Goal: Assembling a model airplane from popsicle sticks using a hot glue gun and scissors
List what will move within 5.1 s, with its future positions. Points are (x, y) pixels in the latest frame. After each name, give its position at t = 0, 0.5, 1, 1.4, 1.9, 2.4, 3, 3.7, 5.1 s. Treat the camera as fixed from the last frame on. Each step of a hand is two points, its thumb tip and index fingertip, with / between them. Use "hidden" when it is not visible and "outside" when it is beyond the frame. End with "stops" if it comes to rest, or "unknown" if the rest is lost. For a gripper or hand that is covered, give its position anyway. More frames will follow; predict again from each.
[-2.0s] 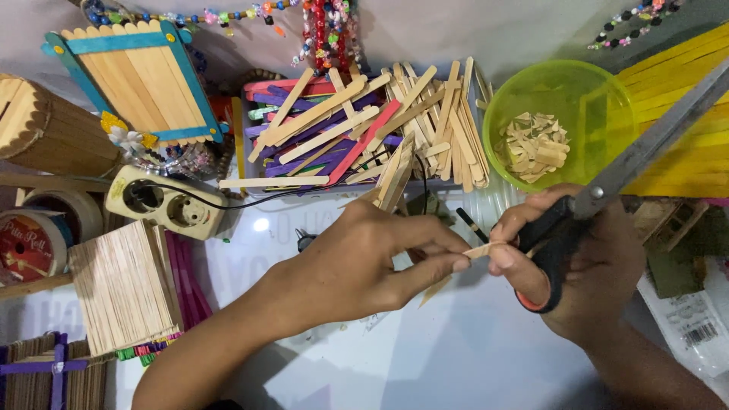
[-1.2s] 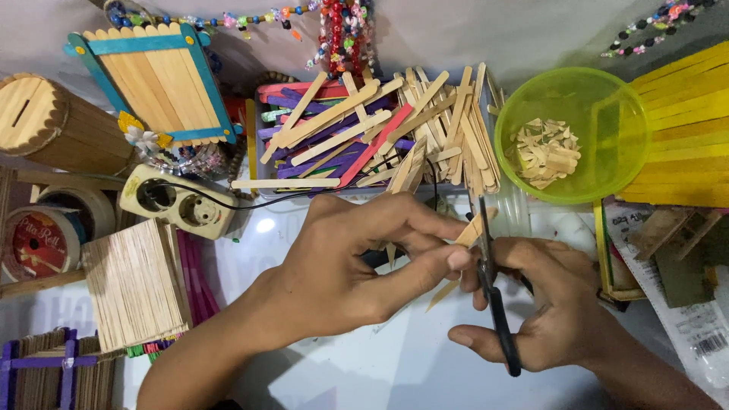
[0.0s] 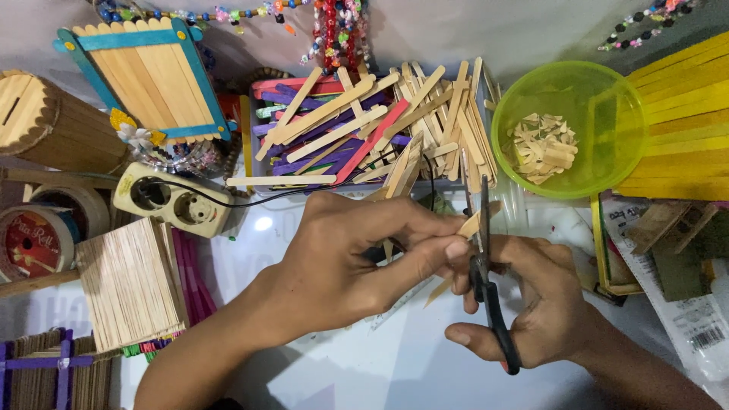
right hand: (449, 335)/(456, 252) (450, 339)/(456, 248) (451, 338)/(458, 255) (450, 337)/(460, 259) (446, 333)/(459, 258) (442, 330)/(461, 271) (439, 322)/(460, 270) (438, 322)/(459, 263) (440, 330)/(456, 256)

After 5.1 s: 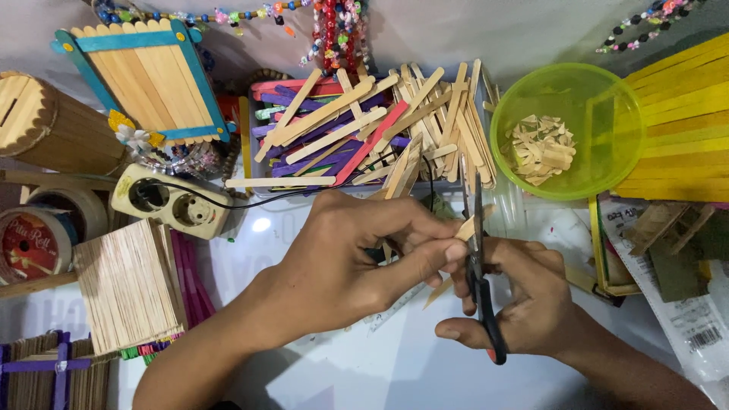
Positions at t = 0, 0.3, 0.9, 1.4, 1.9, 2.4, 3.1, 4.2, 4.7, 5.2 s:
black and red scissors: (476, 257) (477, 256) (481, 249) (525, 274) (495, 317) stops
short popsicle stick piece: (467, 229) (467, 228) (465, 229) (445, 209) (482, 258) (447, 166) (486, 207) (487, 238) (484, 240) (482, 245)
popsicle stick model airplane: (396, 194) (396, 194) (396, 194) (396, 194) (396, 194) (395, 206) (454, 211) (459, 235) (451, 252) (454, 257)
left hand: (460, 248)/(461, 247) (458, 248)/(462, 243) (456, 247)/(463, 233) (442, 229)/(458, 182) (474, 278)/(481, 267) (411, 171)/(384, 160) (462, 232)/(453, 196) (470, 265)/(487, 202) (474, 260)/(498, 218) (470, 258)/(497, 225)
right hand: (440, 331)/(455, 257) (437, 328)/(455, 256) (438, 307)/(466, 265) (525, 336)/(528, 261) (473, 299)/(482, 257) (447, 184)/(449, 125) (491, 209)/(502, 179) (516, 238)/(513, 227) (500, 242)/(495, 223) (502, 245)/(490, 228)

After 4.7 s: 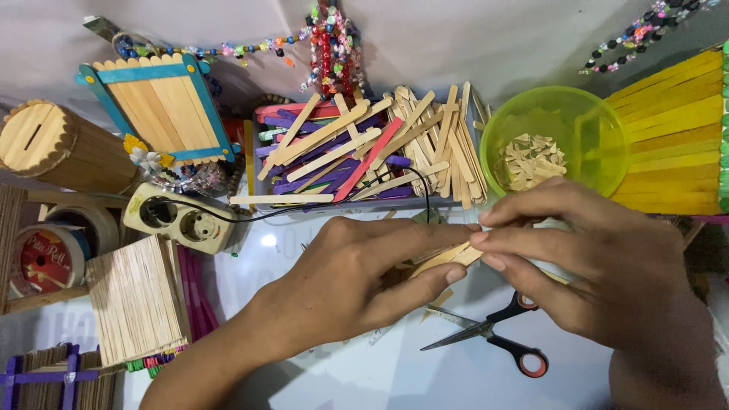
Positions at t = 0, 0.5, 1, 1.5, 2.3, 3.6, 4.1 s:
short popsicle stick piece: (467, 253) (466, 258) (469, 272) (469, 273) (480, 280) (465, 279) (466, 273)
popsicle stick model airplane: (431, 264) (433, 269) (427, 299) (424, 278) (442, 286) (427, 297) (426, 300)
left hand: (455, 272)/(477, 232) (452, 271)/(477, 239) (452, 271)/(480, 259) (459, 290)/(476, 259) (460, 293)/(476, 266) (450, 292)/(486, 262) (448, 280)/(476, 258)
right hand: (484, 255)/(479, 237) (488, 258)/(476, 242) (487, 272)/(473, 257) (480, 276)/(488, 260) (503, 296)/(494, 286) (476, 277)/(480, 266) (474, 272)/(476, 263)

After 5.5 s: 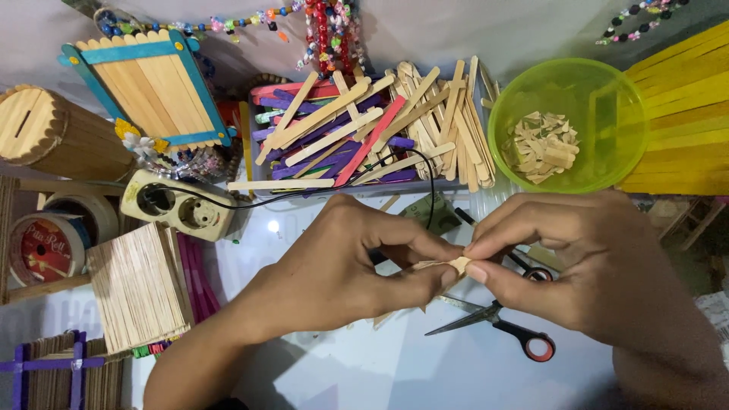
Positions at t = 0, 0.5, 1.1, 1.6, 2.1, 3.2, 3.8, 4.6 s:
short popsicle stick piece: (458, 266) hidden hidden (479, 351) (478, 347) (467, 247) (471, 250) (464, 266)
popsicle stick model airplane: (419, 285) (404, 259) (379, 218) (384, 209) (380, 212) (423, 300) (429, 288) (434, 273)
left hand: (453, 276)/(469, 265) (457, 310)/(470, 287) (445, 369)/(500, 348) (381, 408)/(472, 308) (479, 401)/(483, 345) (457, 264)/(431, 217) (458, 258)/(435, 239) (461, 279)/(425, 262)
right hand: (467, 272)/(469, 262) (477, 310)/(485, 283) (506, 380)/(499, 363) (505, 389)/(479, 364) (518, 393)/(485, 356) (472, 246)/(470, 227) (477, 253)/(473, 237) (474, 269)/(470, 252)

